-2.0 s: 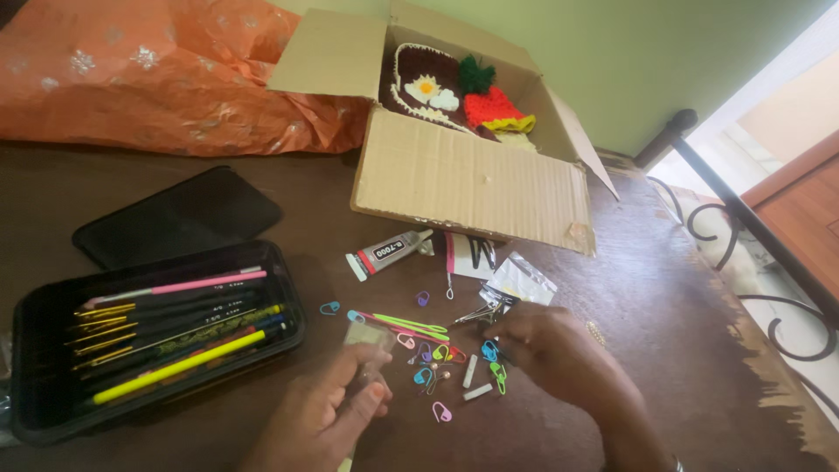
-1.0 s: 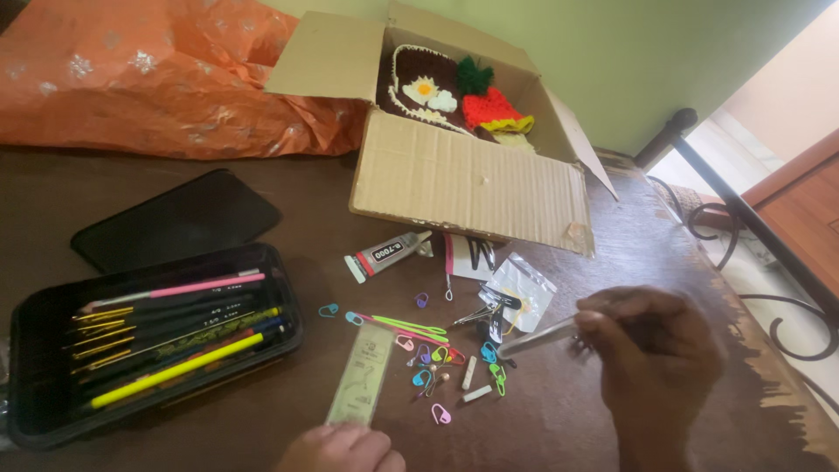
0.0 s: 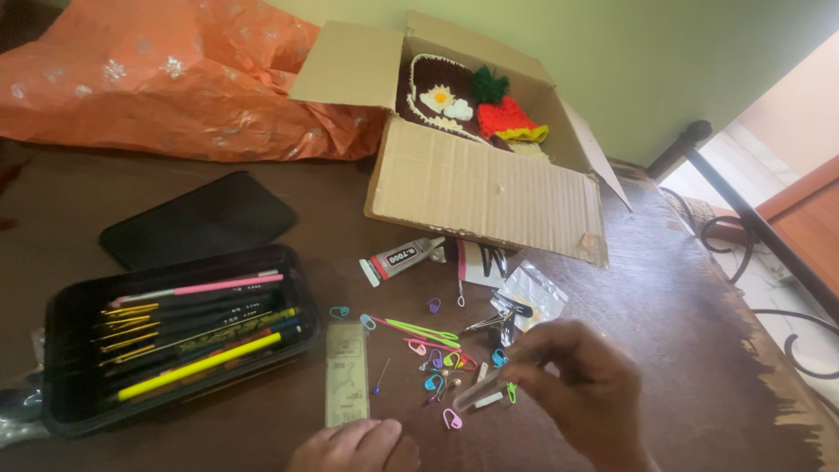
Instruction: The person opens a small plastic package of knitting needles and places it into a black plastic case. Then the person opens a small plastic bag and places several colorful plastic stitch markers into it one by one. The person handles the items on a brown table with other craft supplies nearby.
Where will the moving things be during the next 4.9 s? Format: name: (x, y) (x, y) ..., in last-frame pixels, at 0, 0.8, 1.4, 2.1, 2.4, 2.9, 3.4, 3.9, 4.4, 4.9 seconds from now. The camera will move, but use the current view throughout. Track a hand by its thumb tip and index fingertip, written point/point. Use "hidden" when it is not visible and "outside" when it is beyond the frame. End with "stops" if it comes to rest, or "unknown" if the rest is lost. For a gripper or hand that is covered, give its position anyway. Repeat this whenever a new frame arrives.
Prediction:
clear plastic needle tube: (496, 382) (449, 387) (418, 391) (356, 317) (279, 302) (266, 312) (253, 322) (241, 332) stops
left hand: (399, 461)/(387, 459) (416, 432)/(407, 412) (369, 415)/(384, 389) (63, 340)/(74, 305) (104, 326)/(107, 289) (107, 320)/(109, 292) (101, 316)/(106, 292) (103, 316)/(115, 294) (160, 350)/(171, 324) (373, 428)/(346, 378)
right hand: (515, 370)/(526, 348) (421, 422)/(421, 395) (438, 373)/(441, 351) (390, 297)/(389, 271) (286, 291)/(266, 274) (235, 316)/(187, 307) (206, 345)/(191, 346) (275, 319)/(245, 311) (452, 320)/(444, 312) (473, 334)/(465, 325)

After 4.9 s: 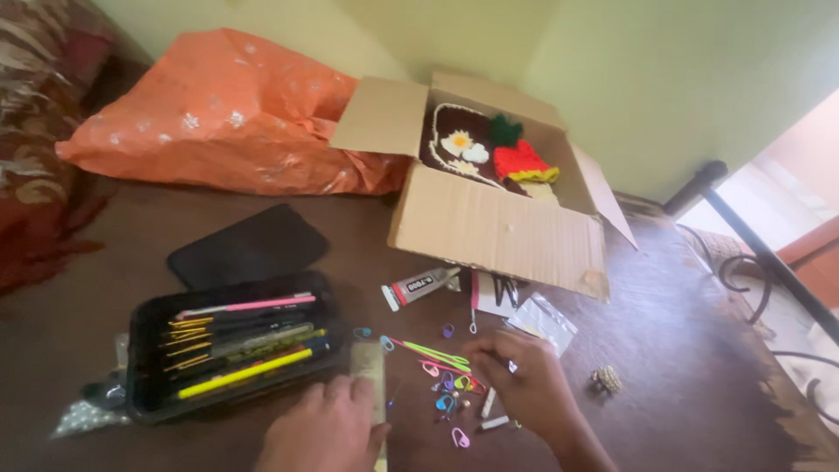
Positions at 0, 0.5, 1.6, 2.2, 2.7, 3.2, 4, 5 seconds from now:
narrow plastic bag with yellowish card: (370, 397) (358, 405) (433, 400) (426, 416) (481, 365) (411, 426) (435, 460) (395, 439)
left hand: (381, 438)/(360, 390) (371, 451)/(370, 398) (419, 424)/(424, 368) (431, 411)/(413, 428) (426, 433)/(437, 413) (391, 386)/(398, 380) (408, 424)/(437, 365) (422, 428)/(446, 416)
right hand: (478, 358)/(471, 349) (468, 368)/(460, 358) (460, 403)/(454, 393) (471, 410)/(477, 357) (543, 325)/(544, 312) outside (438, 425)/(429, 399) (459, 424)/(457, 405)

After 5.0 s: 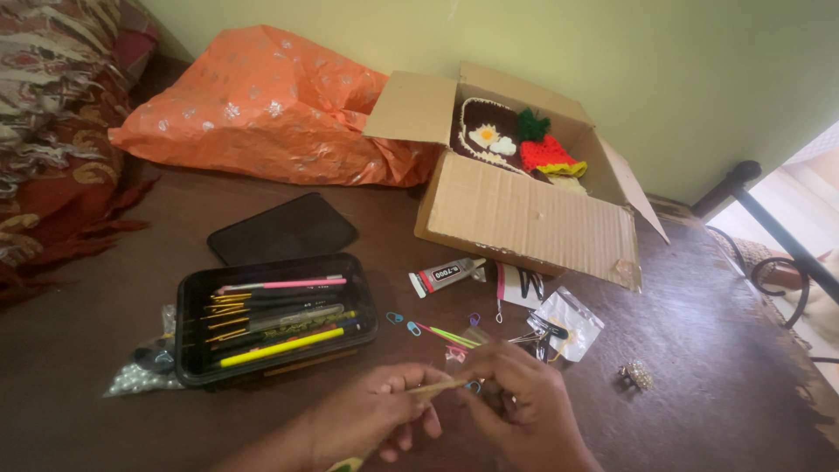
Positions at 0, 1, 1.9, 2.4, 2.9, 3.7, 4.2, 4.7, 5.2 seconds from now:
narrow plastic bag with yellowish card: (406, 406) (419, 421) (412, 389) (407, 381) (399, 382) (412, 396) (415, 401) (424, 398) (423, 411)
green plastic needle: (454, 336) (454, 336) (454, 336) (458, 336) (479, 319) (448, 374) (433, 387) (437, 388) (442, 388)
left hand: (432, 399)/(454, 390) (432, 431)/(428, 450) (427, 404)/(411, 414) (423, 393)/(412, 402) (420, 389)/(416, 397) (433, 414)/(424, 421) (437, 412)/(433, 425) (441, 418)/(439, 426) (440, 407)/(445, 380)
right hand: (467, 396)/(465, 377) (441, 435)/(453, 428) (514, 346)/(517, 338) (488, 352)/(489, 345) (507, 348)/(506, 337) (497, 359)/(484, 355) (469, 388)/(464, 374) (468, 381)/(461, 355) (472, 381)/(473, 365)

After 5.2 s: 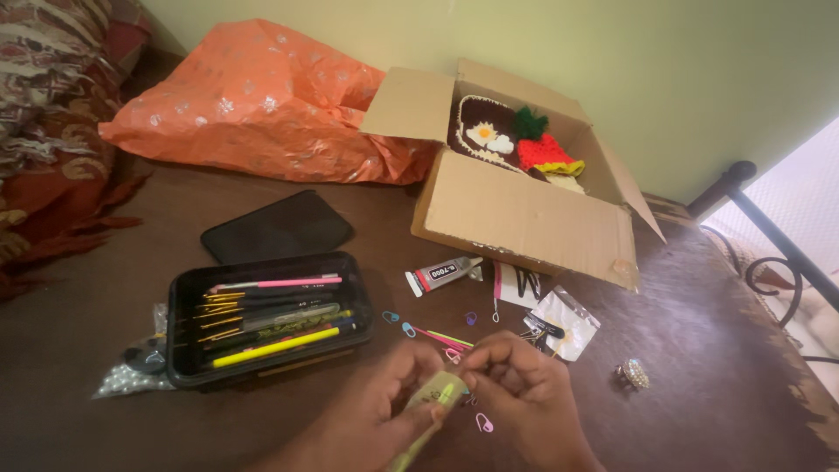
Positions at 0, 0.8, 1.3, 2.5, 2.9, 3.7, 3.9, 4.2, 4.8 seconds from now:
narrow plastic bag with yellowish card: (422, 413) (420, 414) (418, 408) (371, 396) (374, 400) (413, 413) (415, 416) (415, 418) (405, 411)
pink plastic needle: (440, 338) (440, 338) (440, 338) (451, 345) (476, 329) (462, 373) (459, 381) hidden hidden
left hand: (440, 409)/(444, 382) (442, 406)/(451, 365) (438, 401)/(449, 366) (410, 350)/(425, 332) (418, 364)/(430, 346) (443, 426)/(458, 406) (447, 431)/(459, 413) (448, 431)/(453, 421) (440, 416)/(452, 396)
right hand: (471, 382)/(472, 366) (471, 389)/(470, 353) (455, 396)/(453, 365) (483, 352)/(483, 349) (492, 344)/(491, 334) (512, 360)/(502, 355) (500, 373)/(490, 363) (472, 400)/(460, 393) (488, 355)/(488, 346)

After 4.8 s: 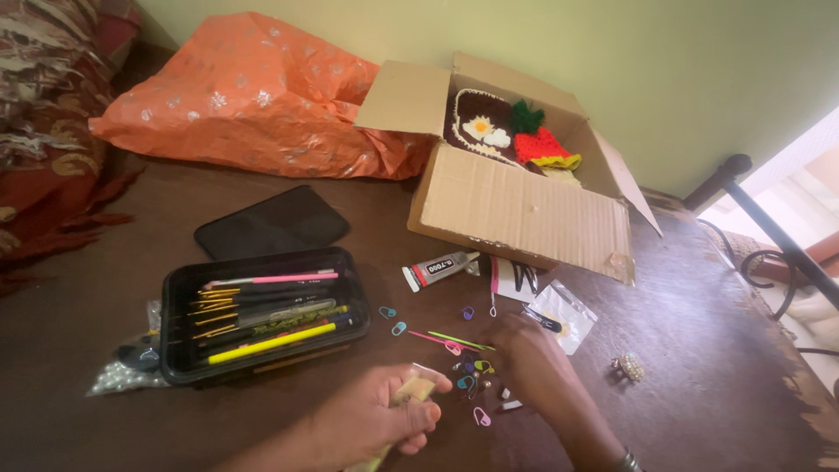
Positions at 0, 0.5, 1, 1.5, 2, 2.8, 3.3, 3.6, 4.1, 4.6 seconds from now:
narrow plastic bag with yellowish card: (400, 406) (386, 407) (390, 408) (395, 415) (411, 415) (402, 404) (396, 402) (389, 390) (382, 400) (383, 399)
green plastic needle: (459, 340) (477, 313) (447, 355) (441, 375) (427, 401) hidden hidden hidden hidden hidden
left hand: (435, 411)/(447, 391) (428, 395)/(437, 377) (435, 405)/(443, 382) (434, 418)/(448, 392) (446, 436)/(451, 414) (427, 429)/(432, 415) (428, 426)/(443, 404) (429, 400)/(436, 375) (428, 382)/(430, 372) (431, 387)/(433, 370)
right hand: (483, 349)/(484, 340) (502, 338)/(499, 329) (508, 345)/(490, 337) (508, 360)/(479, 351) (455, 393)/(448, 370) (445, 408)/(434, 398) (447, 410)/(432, 393) (501, 336)/(490, 324) (476, 355)/(482, 351) (488, 331)/(485, 335)

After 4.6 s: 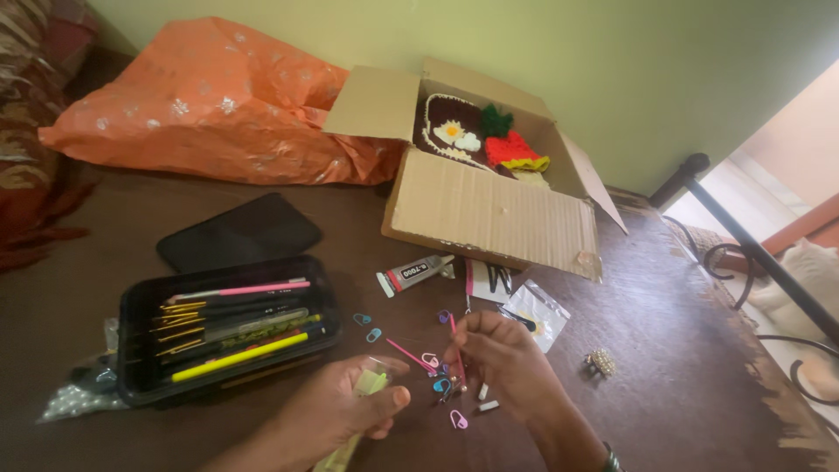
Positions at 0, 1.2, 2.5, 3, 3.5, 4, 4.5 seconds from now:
narrow plastic bag with yellowish card: (357, 408) (373, 417) (347, 415) (347, 420) (351, 420) (354, 421) (362, 425)
pink plastic needle: (456, 346) (398, 398) hidden hidden hidden hidden hidden
pink plastic needle: (410, 355) (410, 355) (410, 355) (408, 373) (434, 352) (425, 374) (407, 380)
left hand: (404, 392)/(407, 376) (413, 450)/(410, 417) (400, 396)/(400, 365) (404, 402)/(399, 370) (406, 404)/(402, 373) (406, 424)/(411, 380) (408, 442)/(417, 388)
right hand: (460, 334)/(457, 338) (432, 402)/(407, 384) (422, 373)/(425, 360) (440, 390)/(443, 387) (449, 372)/(457, 366) (459, 368)/(442, 357) (455, 382)/(435, 368)

